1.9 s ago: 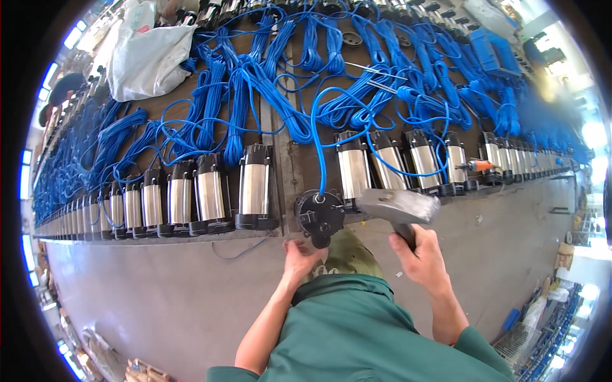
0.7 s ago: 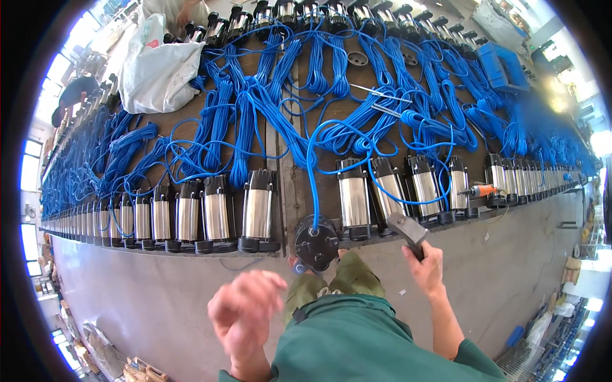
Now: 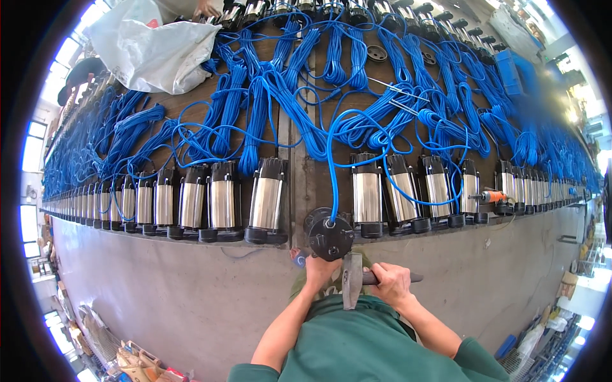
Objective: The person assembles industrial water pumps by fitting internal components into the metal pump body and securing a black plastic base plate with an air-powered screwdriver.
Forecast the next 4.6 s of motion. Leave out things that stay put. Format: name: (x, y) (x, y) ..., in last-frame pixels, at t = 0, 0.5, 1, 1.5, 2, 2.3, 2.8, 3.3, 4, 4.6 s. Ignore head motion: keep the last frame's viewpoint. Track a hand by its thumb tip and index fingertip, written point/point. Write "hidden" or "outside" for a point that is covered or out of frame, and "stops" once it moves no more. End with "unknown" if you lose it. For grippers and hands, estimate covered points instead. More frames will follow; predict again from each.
hammer with dark handle: (368, 279) (377, 291) (431, 163) (418, 157) stops
bunch of long metal bolts: (402, 98) (402, 98) (402, 98) (402, 98) (392, 88) (394, 89) (377, 78) (390, 126) (357, 214) (382, 253)
right hand: (368, 278)/(377, 279) (381, 280)/(391, 282) (424, 172)/(432, 165) (398, 111)/(403, 109) (404, 102)/(405, 103) (407, 108)/(409, 101) (384, 83)/(385, 82) (381, 133)/(383, 135) (355, 210)/(355, 208) (376, 248)/(374, 244)

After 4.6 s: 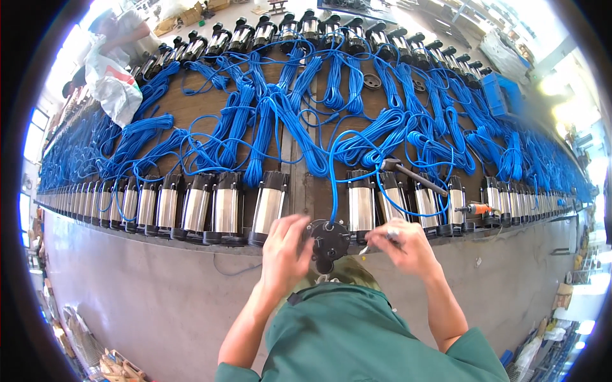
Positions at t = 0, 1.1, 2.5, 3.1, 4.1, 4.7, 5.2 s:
bunch of long metal bolts: (378, 241) (331, 261) hidden hidden hidden hidden hidden
orange air screwdriver: (479, 209) (479, 209) (479, 209) (471, 210) (382, 272) (335, 253) (435, 258)
left hand: (311, 241)/(312, 226) (300, 262)/(301, 257) outside outside (318, 252)/(315, 248) (314, 254)/(312, 249) (310, 214)/(316, 210)
right hand: (371, 243)/(369, 241) (360, 257)/(356, 255) (354, 260)/(364, 233) (475, 198)/(472, 206) (344, 272)/(342, 243) (306, 263)/(296, 242) (398, 245)/(408, 219)

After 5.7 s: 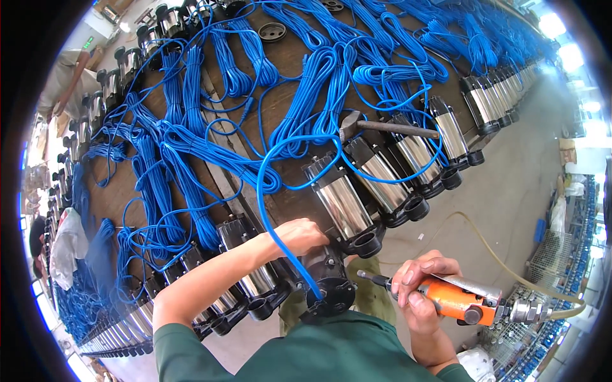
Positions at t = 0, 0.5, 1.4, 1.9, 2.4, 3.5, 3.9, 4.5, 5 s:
steel water pump with black ends: (325, 277) (339, 270) (334, 257) (328, 264) (331, 237) (325, 231) (325, 258) (328, 258) (336, 252)
orange air screwdriver: (457, 301) (363, 317) (325, 379) (314, 336) (316, 344) (399, 317) (397, 316) (348, 350) (336, 322)
left hand: (311, 246)/(323, 241) (323, 243)/(322, 239) (303, 254)/(300, 252) (297, 255)/(297, 252) (348, 266)/(351, 260) (343, 242)/(344, 236) (346, 251)/(300, 281) (350, 253)/(298, 266) (352, 253)/(303, 261)
right hand: (409, 291)/(424, 265) (341, 282)/(347, 260) (316, 329)/(310, 320) (300, 301)/(289, 287) (293, 317)/(259, 300) (372, 307)/(357, 301) (368, 310)/(347, 300) (327, 342)/(304, 334) (303, 325)/(269, 308)

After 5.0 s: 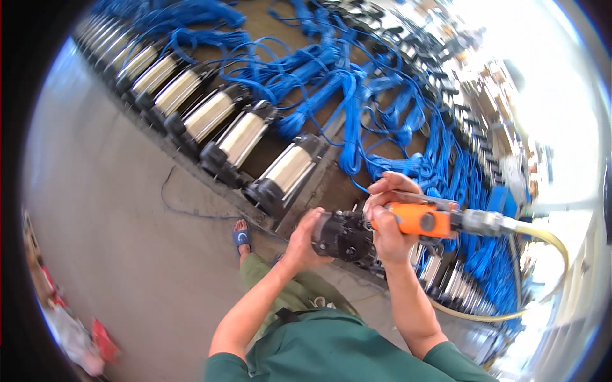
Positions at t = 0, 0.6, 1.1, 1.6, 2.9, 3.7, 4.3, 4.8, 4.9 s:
steel water pump with black ends: (341, 236) (311, 226) (319, 218) (321, 219) (341, 210) (321, 196) (273, 190) hidden hidden
orange air screwdriver: (421, 220) (382, 231) (396, 193) (385, 242) (424, 209) stops
left hand: (333, 254)/(320, 214) (314, 247)/(299, 212) (325, 241)/(306, 223) (327, 243)/(300, 208) (333, 212)/(326, 196) (315, 164)/(319, 178) (247, 140)/(286, 153) unknown
right hand: (381, 210)/(391, 176) (374, 228)/(380, 218) (384, 206)/(391, 189) (363, 256)/(368, 237) (372, 220)/(372, 212) (351, 179)/(333, 197) (379, 170)/(363, 179) (349, 131)/(357, 147) (352, 144)/(358, 156)

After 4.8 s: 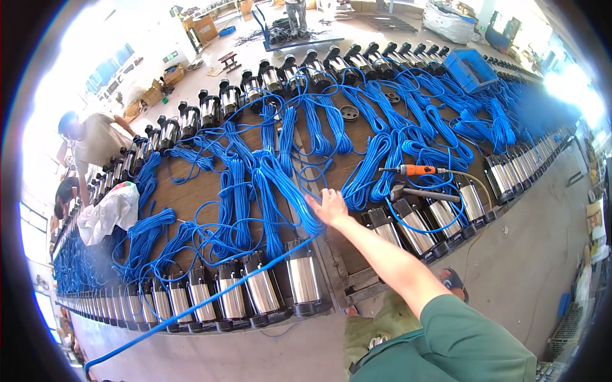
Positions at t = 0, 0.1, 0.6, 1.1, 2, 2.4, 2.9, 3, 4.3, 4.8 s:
steel water pump with black ends: hidden hidden hidden hidden (588, 240) (589, 201) (591, 164) (592, 159) (588, 126) (578, 116)
coiled blue power cable: (366, 168) (366, 168) (351, 176) (355, 145) (580, 318) (567, 289) (578, 273) (579, 266) (587, 177) (583, 132)
right hand: (308, 201)/(327, 196) (320, 204)/(334, 201) (349, 163)/(361, 162) (351, 135)/(350, 140) (582, 309)/(582, 312) (567, 283)/(566, 287) (584, 273)/(582, 272) (586, 270)/(584, 267) (590, 178)/(590, 177) (583, 129)/(582, 130)

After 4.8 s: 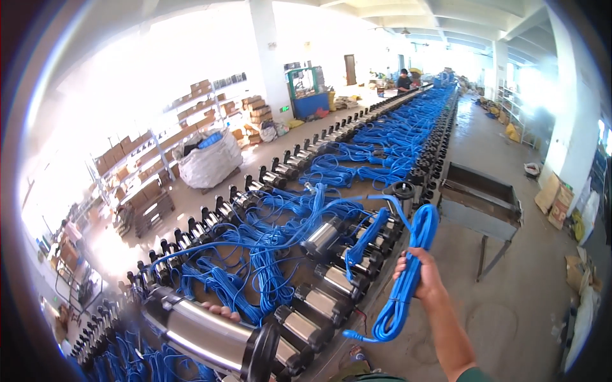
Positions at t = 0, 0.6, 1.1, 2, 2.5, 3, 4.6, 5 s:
steel water pump with black ends: (210, 336) (258, 227) (295, 225) hidden hidden hidden hidden hidden
coiled blue power cable: (409, 272) (346, 145) (346, 183) hidden hidden hidden hidden hidden
left hand: (186, 337)/(203, 301) (234, 232)/(254, 210) (277, 221)/(284, 225) outside unknown
right hand: (410, 248)/(406, 254) (340, 159)/(343, 149) (357, 205)/(356, 204) (287, 343)/(263, 367) outside unknown

